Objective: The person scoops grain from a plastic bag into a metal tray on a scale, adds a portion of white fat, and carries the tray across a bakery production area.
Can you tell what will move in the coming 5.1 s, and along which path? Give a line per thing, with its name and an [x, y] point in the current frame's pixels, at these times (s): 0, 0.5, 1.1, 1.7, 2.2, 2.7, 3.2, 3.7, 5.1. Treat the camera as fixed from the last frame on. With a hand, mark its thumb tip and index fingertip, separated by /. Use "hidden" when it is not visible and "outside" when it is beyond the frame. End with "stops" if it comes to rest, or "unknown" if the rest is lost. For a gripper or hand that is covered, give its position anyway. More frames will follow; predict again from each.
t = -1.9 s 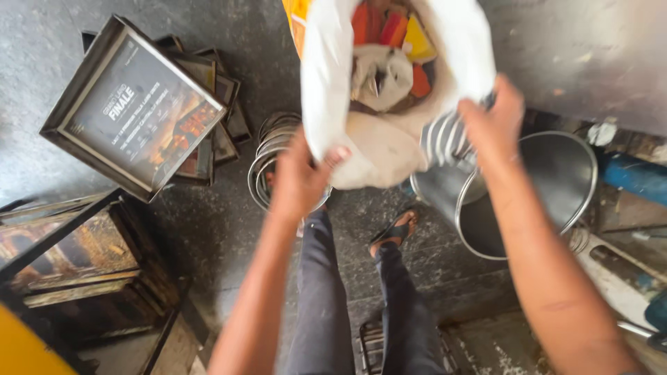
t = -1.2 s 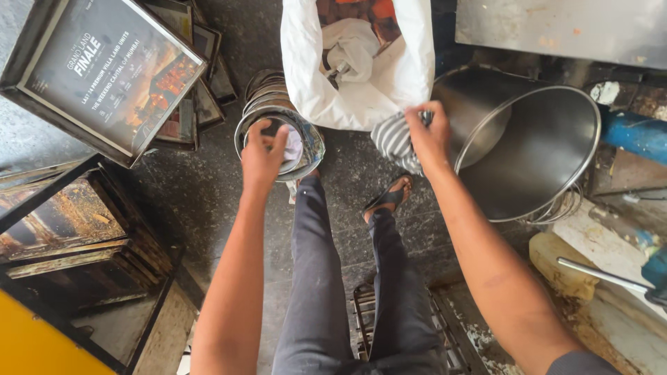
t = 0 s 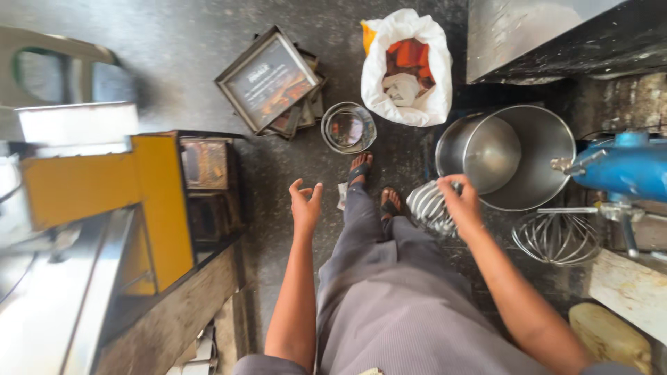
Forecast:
striped cloth: [430, 206] [416, 206] [339, 186] [330, 164] [319, 137] [323, 149] [342, 151] [418, 304] outside
left hand: [320, 186]/[297, 181] [254, 200]/[233, 193] [173, 130]/[159, 120] [162, 86]/[141, 70] [167, 81]/[142, 60] [215, 80]/[207, 59] [321, 100]/[330, 101] [441, 162]/[444, 156] outside
right hand: [440, 182]/[443, 182] [428, 177]/[430, 177] [349, 158]/[352, 159] [342, 136]/[343, 139] [328, 108]/[331, 112] [340, 126]/[344, 130] [366, 139]/[376, 143] [435, 310]/[431, 302] outside

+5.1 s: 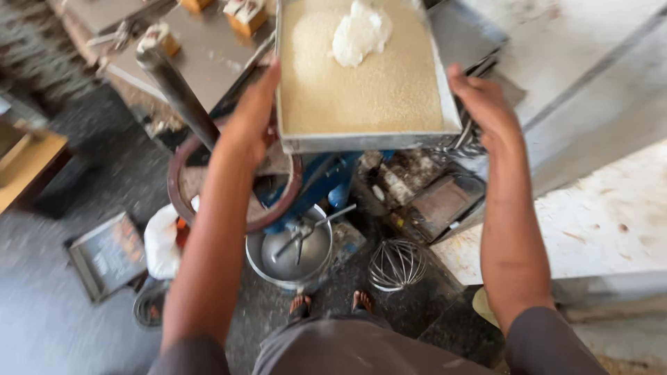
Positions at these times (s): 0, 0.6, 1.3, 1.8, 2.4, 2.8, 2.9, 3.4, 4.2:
striped cloth: [466, 135] hidden hidden hidden [336, 314] [328, 287] [328, 287] [334, 287] [333, 297]
square metal tray: [363, 71] [365, 106] [395, 363] [295, 372] [293, 279] [288, 261] [289, 261] [288, 262] [292, 271]
left hand: [272, 67]/[289, 90] [284, 99]/[285, 131] outside/[285, 347] outside [254, 286]/[264, 295] [250, 263]/[259, 274] [250, 263]/[259, 273] [250, 268]/[261, 274] [251, 275]/[264, 282]
right hand: [456, 73]/[449, 92] [448, 131]/[427, 123] outside outside [331, 281]/[327, 280] [321, 250]/[318, 253] [321, 251]/[318, 253] [327, 248]/[330, 250] [328, 260]/[324, 260]

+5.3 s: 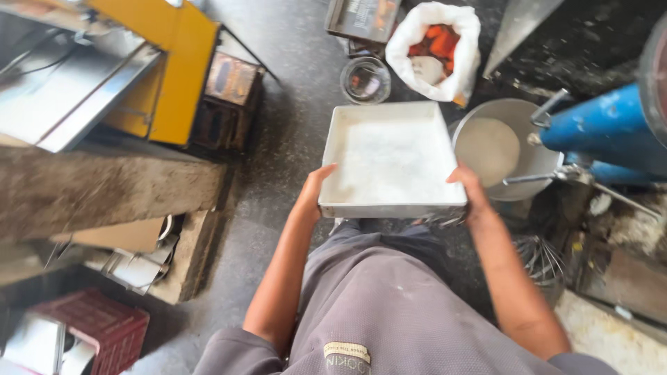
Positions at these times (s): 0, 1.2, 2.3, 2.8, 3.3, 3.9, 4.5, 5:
striped cloth: [446, 219] [361, 171] [25, 360] outside outside outside outside outside
square metal tray: [390, 158] [126, 291] outside outside outside outside outside outside
left hand: [332, 166]/[343, 171] [156, 312]/[144, 319] outside outside outside outside outside outside
right hand: [450, 178]/[437, 157] [332, 147]/[331, 152] outside outside outside outside outside outside

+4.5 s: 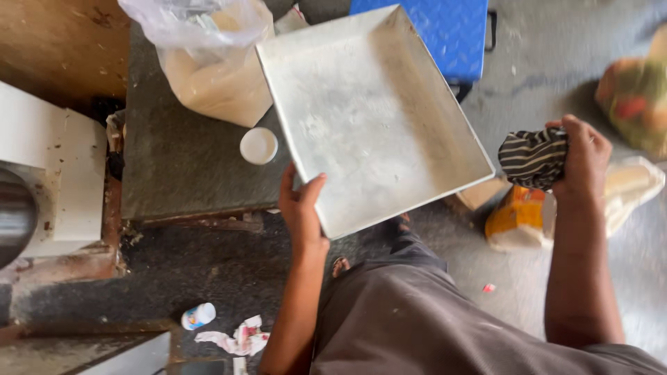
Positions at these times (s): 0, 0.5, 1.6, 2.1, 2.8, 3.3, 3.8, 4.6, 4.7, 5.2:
striped cloth: [533, 157] [504, 107] [504, 107] hidden hidden hidden hidden hidden hidden hidden
square metal tray: [373, 117] [460, 3] [437, 14] hidden hidden hidden hidden hidden hidden hidden
left hand: [322, 179]/[301, 159] [431, 85]/[407, 97] [376, 209]/[347, 205] [340, 343]/[309, 337] outside outside outside outside outside unknown
right hand: [568, 118]/[554, 123] [545, 60]/[541, 67] outside [344, 270]/[347, 275] outside outside outside outside outside outside

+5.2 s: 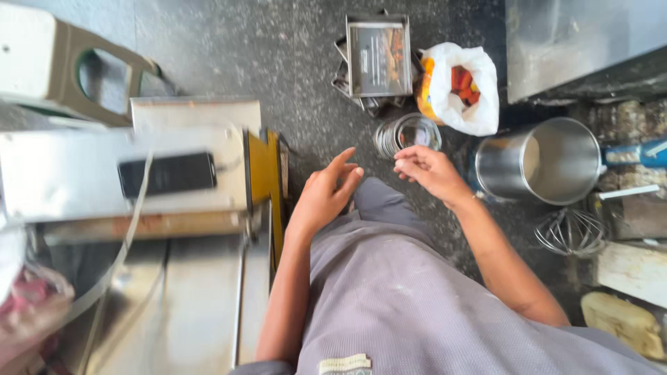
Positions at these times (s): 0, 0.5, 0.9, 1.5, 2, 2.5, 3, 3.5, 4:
small wooden stool: hidden outside outside outside outside outside outside [424, 106] [455, 226]
left hand: [358, 176]/[351, 152] outside outside outside outside outside outside [469, 24]/[454, 30] [490, 147]/[489, 134]
right hand: [402, 165]/[397, 160] outside outside outside outside outside [401, 4]/[401, 11] [441, 129]/[441, 151] [477, 243]/[471, 245]

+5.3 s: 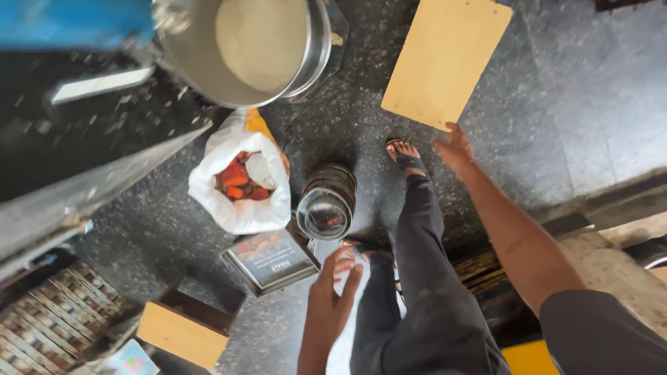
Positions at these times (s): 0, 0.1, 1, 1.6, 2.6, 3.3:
left hand: [357, 270]/[345, 249] [346, 300]/[335, 272] outside outside outside outside
right hand: [434, 142]/[448, 124] [421, 157]/[434, 138] outside outside outside outside

